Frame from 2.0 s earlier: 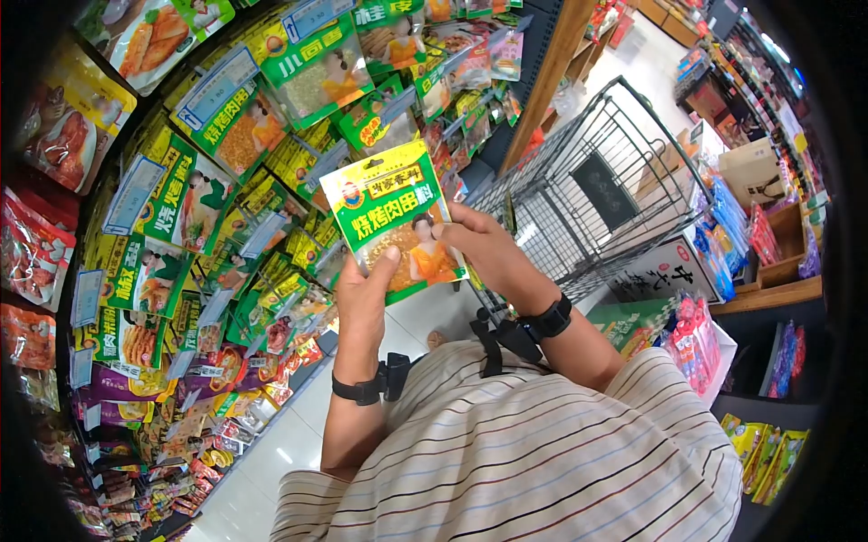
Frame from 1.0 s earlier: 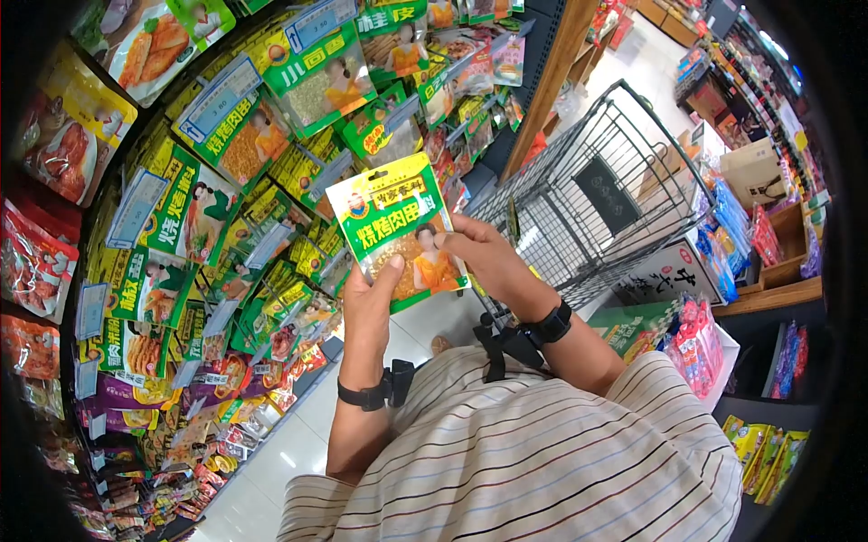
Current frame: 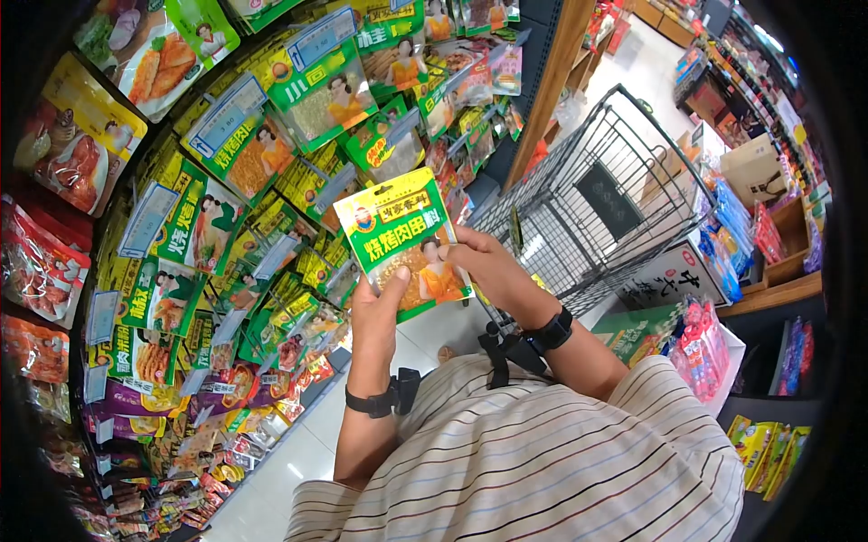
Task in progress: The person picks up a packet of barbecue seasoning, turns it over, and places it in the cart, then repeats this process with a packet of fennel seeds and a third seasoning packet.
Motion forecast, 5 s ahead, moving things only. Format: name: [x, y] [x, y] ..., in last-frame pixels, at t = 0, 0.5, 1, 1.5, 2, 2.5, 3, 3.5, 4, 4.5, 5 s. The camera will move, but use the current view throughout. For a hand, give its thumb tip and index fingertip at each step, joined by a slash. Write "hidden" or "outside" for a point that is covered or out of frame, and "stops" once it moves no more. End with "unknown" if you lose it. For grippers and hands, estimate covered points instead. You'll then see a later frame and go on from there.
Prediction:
green and yellow barbecue seasoning packet: [403, 245] [405, 246] [406, 245] [407, 244] [408, 243] [412, 247] [431, 257] [480, 288] [562, 340] [556, 364] [516, 350]
left hand: [403, 269]/[401, 254] [403, 269]/[400, 253] [400, 268]/[401, 253] [399, 266]/[400, 251] [401, 265]/[400, 250] [404, 263]/[400, 248] [424, 275]/[423, 262] [474, 302]/[472, 287] [556, 355]/[552, 338] [547, 381]/[540, 365] [506, 375]/[496, 355]
right hand: [444, 251]/[425, 244] [441, 251]/[424, 242] [443, 251]/[424, 241] [438, 246]/[426, 246] [439, 245]/[427, 245] [442, 248]/[433, 247] [462, 265]/[449, 262] [514, 293]/[500, 294] [589, 341]/[573, 339] [583, 364]/[564, 353] [548, 362]/[525, 340]

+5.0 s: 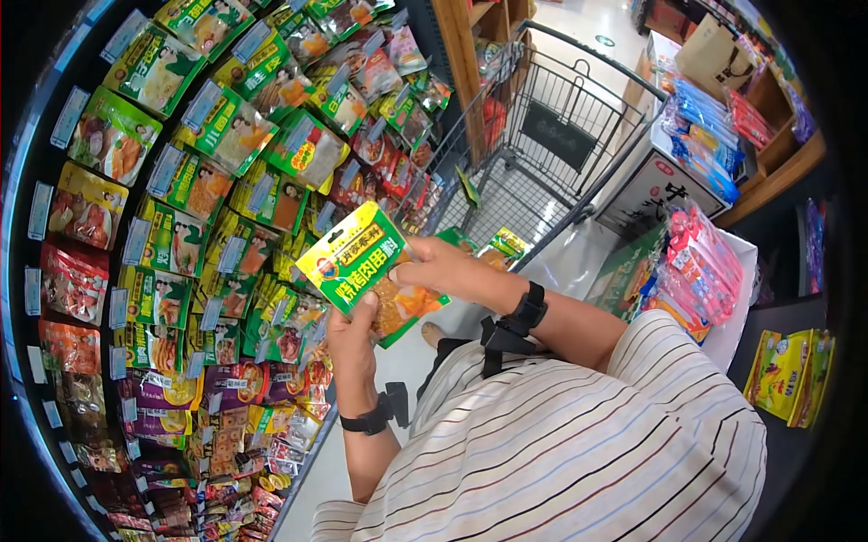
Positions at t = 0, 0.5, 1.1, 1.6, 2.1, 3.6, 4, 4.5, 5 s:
green and yellow barbecue seasoning packet: [370, 272] [392, 264] [397, 244] [374, 252] [367, 260] [386, 260] [392, 244] [357, 260] [368, 276]
left hand: [369, 297]/[365, 283] [390, 284]/[389, 274] [391, 284]/[380, 270] [393, 281]/[383, 264] [350, 286]/[353, 267] [360, 277]/[360, 264] [377, 282]/[357, 268] [379, 281]/[371, 263] [359, 295]/[358, 280]
right hand: [393, 276]/[376, 262] [414, 262]/[401, 255] [421, 250]/[413, 245] [408, 264]/[395, 259] [413, 239]/[409, 238] [416, 251]/[400, 248] [420, 239]/[403, 236] [408, 269]/[386, 265] [417, 248]/[412, 246]

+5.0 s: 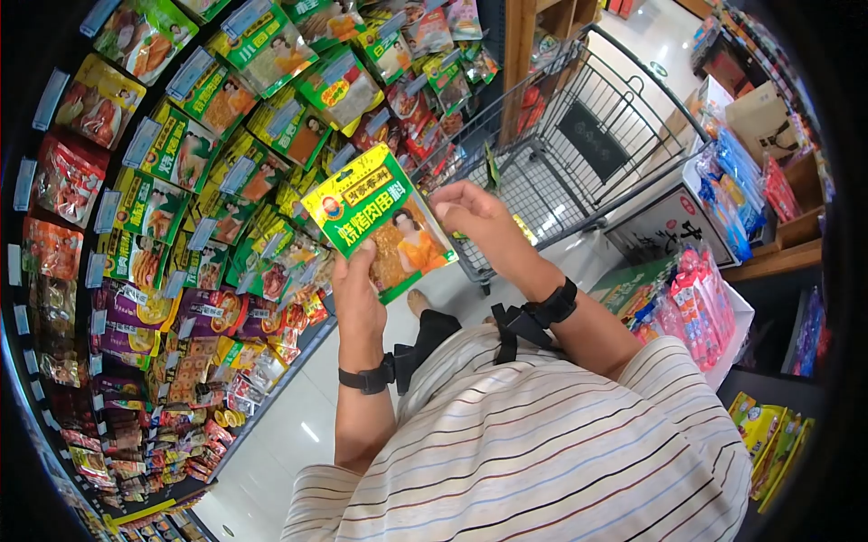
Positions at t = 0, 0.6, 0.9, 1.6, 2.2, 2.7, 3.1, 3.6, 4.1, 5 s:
green and yellow barbecue seasoning packet: [381, 224] [399, 227] [399, 228] [399, 231] [397, 237] [396, 240] [397, 240] [404, 232] [401, 231] [398, 222]
left hand: [367, 242]/[368, 226] [385, 245]/[386, 226] [387, 245]/[386, 226] unknown
right hand: [442, 207]/[435, 204] [427, 231]/[421, 224] [427, 231]/[421, 224] [426, 233]/[424, 230] [423, 238]/[418, 230] [423, 241]/[416, 234] [424, 241]/[414, 231] [432, 233]/[422, 224] [435, 230]/[422, 224] [437, 223]/[424, 217]

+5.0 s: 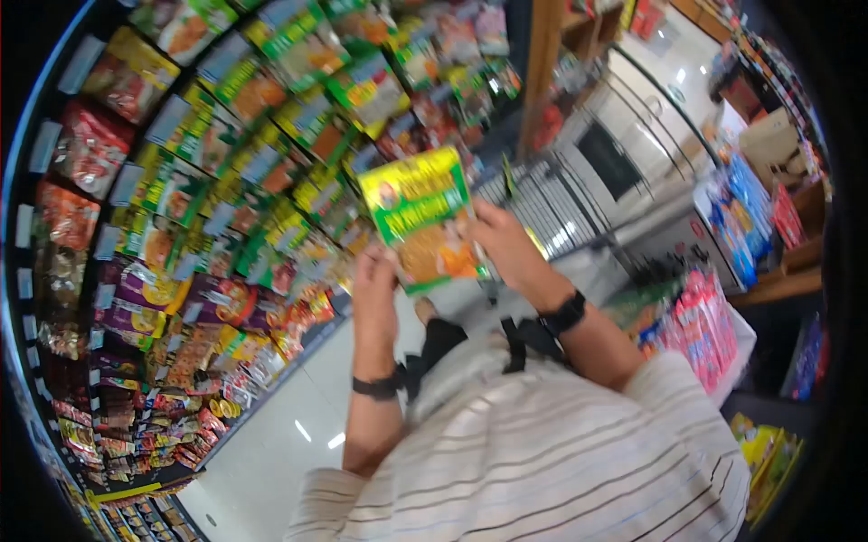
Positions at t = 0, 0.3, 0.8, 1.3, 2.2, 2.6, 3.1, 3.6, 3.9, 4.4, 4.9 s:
green and yellow barbecue seasoning packet: [422, 221] [417, 221] [384, 208] [341, 175] [275, 138] [269, 131] [255, 127] [244, 123] [247, 125] [246, 106] [251, 86]
left hand: [391, 253]/[394, 249] [392, 250]/[397, 252] [364, 242]/[368, 237] [337, 196]/[335, 180] [264, 157]/[269, 148] [248, 159]/[253, 154] [236, 143]/[240, 132] [226, 139]/[231, 129] [230, 141]/[234, 130] [228, 127]/[233, 118] [232, 107]/[237, 103]
right hand: [460, 224]/[448, 218] [454, 220]/[441, 217] [428, 202]/[421, 207] [377, 164]/[373, 169] [287, 120]/[285, 122] [278, 116]/[277, 118] [266, 111]/[266, 114] [250, 71]/[259, 64] [240, 47]/[248, 42] [237, 32]/[239, 30] [228, 19]/[226, 24]

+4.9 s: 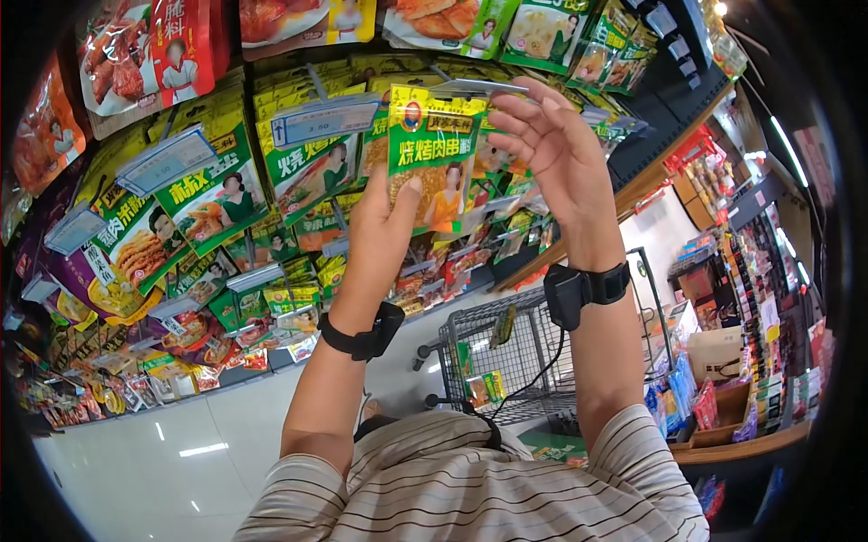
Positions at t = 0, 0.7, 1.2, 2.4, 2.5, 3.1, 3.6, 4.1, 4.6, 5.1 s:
green and yellow barbecue seasoning packet: [433, 160] [416, 148] [399, 134] stops
green and yellow fennel seed packet: [503, 325] hidden hidden [505, 325] [503, 325] [502, 327] [511, 331] [569, 324] [561, 330] [474, 299]
blue and white hinged price tag: [481, 88] [474, 109] hidden hidden hidden [456, 108] stops
left hand: [415, 181]/[410, 170] [410, 163]/[405, 153] [391, 185]/[370, 168] [487, 365]/[478, 366] [491, 364]/[481, 366] [499, 366]/[486, 370] [509, 374]/[496, 376] [537, 345]/[528, 342] [550, 347]/[543, 330] [465, 349]/[460, 332]
right hand: [554, 101]/[519, 83] [552, 135]/[519, 107] [569, 225]/[539, 206] [514, 333]/[518, 338] [510, 332]/[516, 337] [512, 335]/[513, 340] [523, 337]/[522, 339] [603, 327]/[592, 320] [625, 314]/[610, 303] [523, 336]/[500, 326]

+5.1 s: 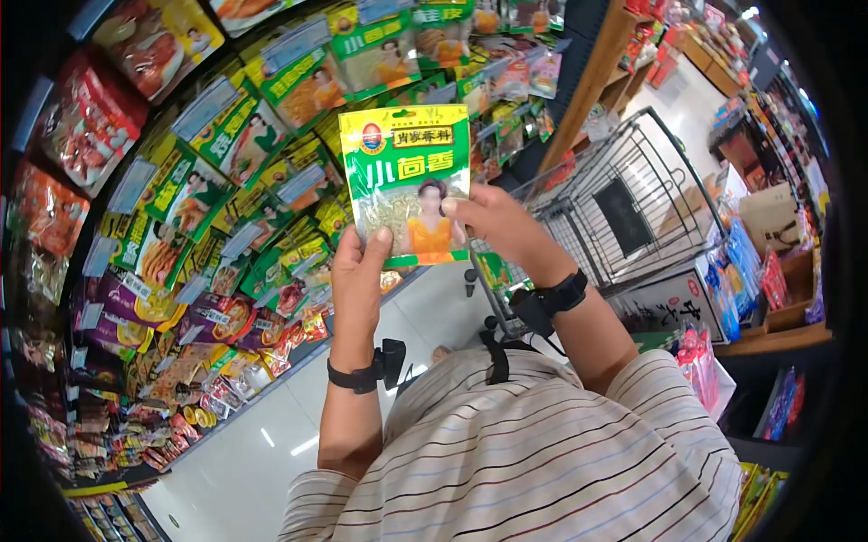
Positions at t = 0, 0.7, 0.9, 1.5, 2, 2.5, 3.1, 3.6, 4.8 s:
green and yellow fennel seed packet: [407, 186] [364, 202] [363, 199] [353, 205] [348, 202] [351, 204] [343, 204] [358, 187] [329, 220]
left hand: [384, 229]/[387, 217] [354, 247]/[350, 229] [353, 243]/[350, 229] [345, 245]/[340, 224] [344, 244]/[341, 222] [339, 242]/[341, 223] [333, 241]/[335, 225] [328, 246]/[320, 234] [313, 251]/[322, 230]
right hand: [448, 200]/[433, 201] [404, 220]/[393, 215] [408, 225]/[397, 213] [398, 229]/[383, 211] [401, 232]/[387, 217] [400, 230]/[391, 223] [399, 228]/[397, 227] [405, 220]/[402, 211] [386, 222]/[380, 208]

